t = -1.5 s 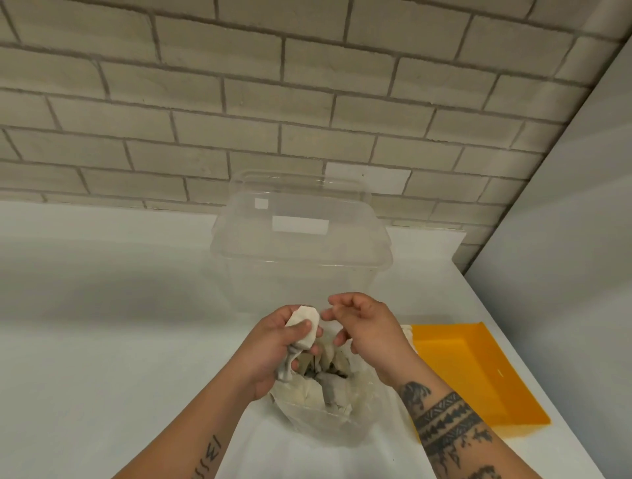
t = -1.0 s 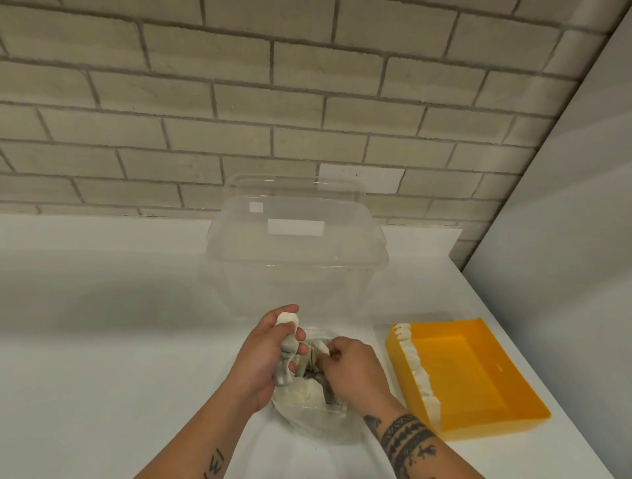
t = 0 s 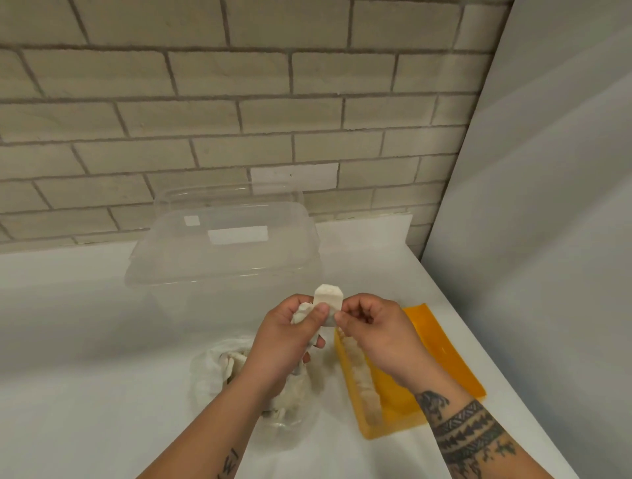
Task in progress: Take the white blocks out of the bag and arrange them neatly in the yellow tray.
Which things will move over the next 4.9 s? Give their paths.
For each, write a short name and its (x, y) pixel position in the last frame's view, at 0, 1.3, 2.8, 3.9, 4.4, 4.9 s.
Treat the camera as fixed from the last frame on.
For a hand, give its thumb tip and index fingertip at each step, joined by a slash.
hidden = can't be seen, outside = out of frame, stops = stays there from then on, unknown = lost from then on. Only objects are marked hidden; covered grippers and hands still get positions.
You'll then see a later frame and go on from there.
bunch of white tea bags: (301, 318) (331, 334) (352, 325) (326, 342) (331, 334) (337, 324)
white tea bag: (328, 301) (365, 329) hidden hidden hidden hidden
white tea bag: hidden hidden (383, 318) (368, 332) (368, 333) hidden
left hand: (325, 303)/(326, 311) (343, 324)/(341, 323) (372, 309)/(372, 313) (344, 330)/(340, 338) (329, 321)/(334, 329) (332, 316)/(334, 298)
right hand: (334, 314)/(338, 320) (373, 327)/(372, 327) (385, 304)/(386, 306) (369, 337)/(376, 332) (373, 333)/(379, 329) (353, 344)/(358, 337)

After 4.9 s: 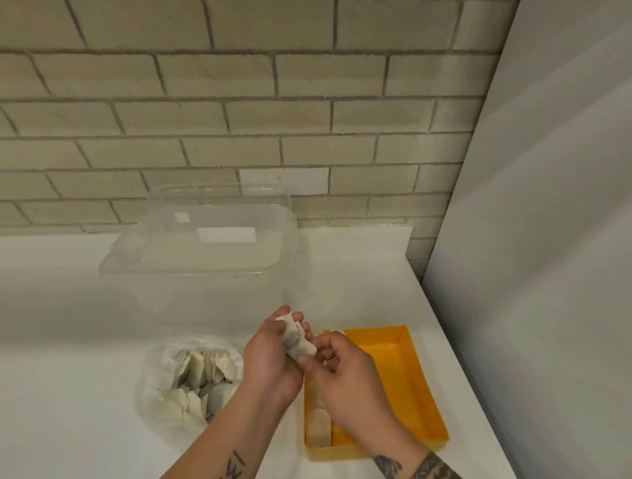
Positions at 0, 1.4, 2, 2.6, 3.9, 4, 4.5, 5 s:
bunch of white tea bags: (291, 334) (307, 335) (291, 352) (291, 352) hidden hidden hidden hidden
white tea bag: hidden (337, 339) (336, 356) (336, 353) (335, 357) (335, 357) hidden hidden
white tea bag: hidden hidden hidden hidden (344, 329) (353, 331) (335, 361) (335, 360)
left hand: (288, 324)/(293, 306) (332, 326)/(333, 330) (306, 345)/(304, 341) (306, 346)/(303, 342) (315, 323)/(321, 325) (297, 323)/(305, 327) (308, 351)/(301, 344) (310, 350)/(302, 346)
right hand: (298, 357)/(305, 350) (339, 339)/(339, 343) (337, 357)/(339, 359) (333, 369)/(344, 360) (346, 333)/(353, 348) (355, 336)/(362, 349) (337, 363)/(344, 364) (331, 363)/(341, 362)

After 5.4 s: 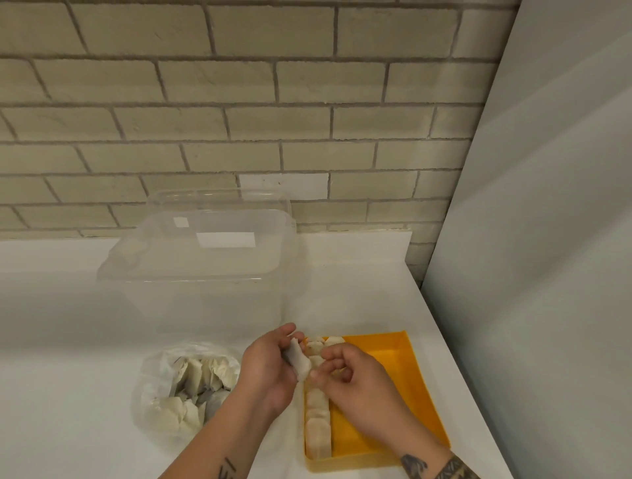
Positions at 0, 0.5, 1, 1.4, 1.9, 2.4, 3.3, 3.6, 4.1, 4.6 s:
white tea bag: (298, 359) (340, 354) (343, 339) (348, 367) (336, 371) (336, 373) (332, 367) stops
bunch of white tea bags: hidden hidden hidden hidden hidden hidden hidden hidden (213, 403) (179, 388)
left hand: (291, 346)/(299, 329) (328, 354)/(334, 338) (342, 344)/(344, 341) (308, 362)/(300, 346) (308, 364)/(300, 350) (308, 364)/(300, 350) (199, 349)/(206, 352) (189, 416)/(206, 398) (184, 414)/(200, 388) (154, 396)/(192, 348)
right hand: (310, 370)/(319, 359) (349, 341)/(342, 343) (347, 351)/(347, 350) (353, 375)/(359, 378) (337, 374)/(347, 360) (342, 364)/(339, 350) (240, 373)/(235, 369) (230, 410)/(235, 396) (219, 405)/(228, 406) (185, 385)/(185, 381)

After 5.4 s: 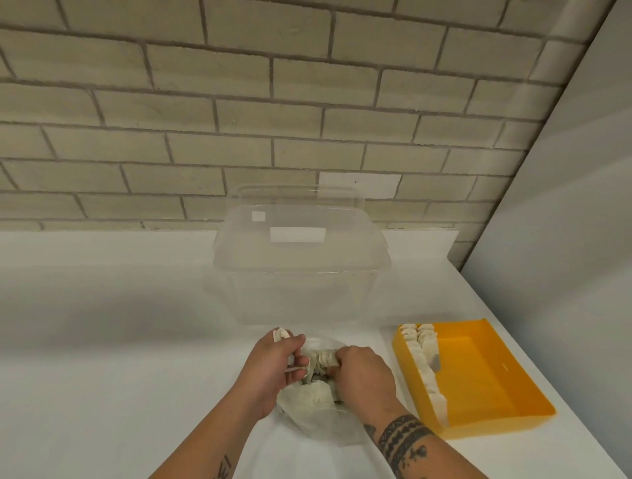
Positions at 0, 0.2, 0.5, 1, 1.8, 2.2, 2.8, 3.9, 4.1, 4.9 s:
bunch of white tea bags: (285, 348) (286, 344) (294, 339) (298, 334) (293, 347) (305, 340) (366, 307) (404, 325) (403, 338) (400, 334)
white tea bag: hidden hidden hidden hidden hidden (346, 364) (395, 306) (450, 345) (440, 357) (436, 361)
left hand: (303, 340)/(295, 346) (304, 339)/(297, 344) (313, 316)/(315, 321) (313, 325)/(320, 332) (308, 341)/(314, 346) (326, 339)/(327, 341) (396, 312)/(393, 309) (416, 325)/(416, 319) (419, 336)/(414, 334) (416, 325)/(411, 328)
right hand: (336, 366)/(337, 368) (338, 365)/(337, 372) (338, 344)/(356, 360) (344, 315)/(332, 329) (333, 384)/(335, 387) (347, 347)/(346, 348) (403, 314)/(405, 306) (457, 354)/(465, 358) (447, 365)/(454, 367) (444, 359)/(451, 356)

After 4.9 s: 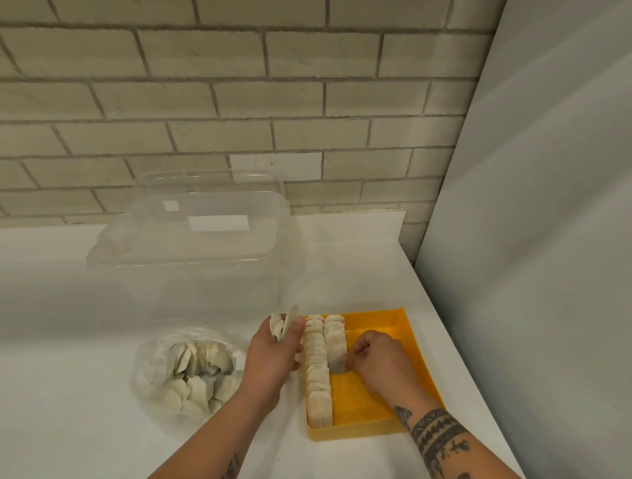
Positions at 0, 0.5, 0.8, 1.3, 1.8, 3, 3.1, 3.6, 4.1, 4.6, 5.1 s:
bunch of white tea bags: (281, 326) (304, 328) (305, 330) (293, 349) (292, 350) (294, 328) (296, 328) (284, 331) (288, 357) (288, 357) (295, 344)
white tea bag: hidden (332, 320) (338, 323) (343, 364) (337, 364) (339, 368) (339, 368) (339, 368) hidden hidden hidden
white tea bag: hidden hidden hidden hidden hidden (323, 337) (328, 331) (342, 324) (338, 372) stops
left hand: (299, 316)/(297, 320) (332, 327)/(330, 329) (331, 326)/(330, 330) (307, 345)/(305, 347) (307, 345)/(304, 347) (318, 323)/(320, 323) (322, 329)/(318, 324) (303, 330)/(305, 324) (309, 358)/(302, 357) (308, 359)/(302, 358) (310, 347)/(308, 336)
right hand: (341, 352)/(350, 349) (342, 306)/(339, 318) (339, 327)/(347, 339) (343, 363)/(352, 366) (335, 378)/(349, 368) (323, 329)/(325, 340) (328, 325)/(329, 332) (345, 332)/(349, 335) (339, 376)/(349, 375) (333, 380)/(348, 376) (340, 340)/(344, 338)

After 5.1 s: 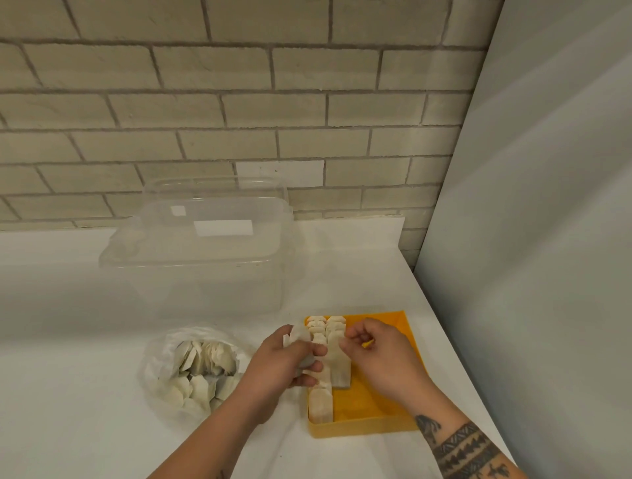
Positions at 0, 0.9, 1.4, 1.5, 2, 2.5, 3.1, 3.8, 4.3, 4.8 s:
bunch of white tea bags: (298, 343) (294, 345) (293, 360) (293, 360) (293, 360) (306, 352) (312, 332) (304, 334) (289, 356) (292, 361)
white tea bag: hidden (350, 345) (342, 378) (341, 378) (341, 379) (343, 381) (343, 381) (343, 381) (343, 381) hidden
white tea bag: hidden hidden hidden hidden hidden hidden (337, 340) (339, 319) (358, 356) (342, 388)
left hand: (313, 345)/(311, 336) (313, 338)/(313, 341) (309, 357)/(305, 354) (309, 356)/(305, 354) (310, 358)/(306, 356) (301, 306)/(315, 332) (337, 312)/(341, 329) (333, 323)/(333, 326) (309, 349)/(298, 343) (310, 354)/(305, 356)
right hand: (342, 339)/(346, 337) (350, 348)/(357, 352) (339, 383)/(350, 379) (337, 382)/(350, 377) (345, 367)/(348, 364) (335, 346)/(335, 336) (342, 320)/(343, 326) (340, 335)/(345, 342) (354, 372)/(367, 375) (341, 400)/(357, 395)

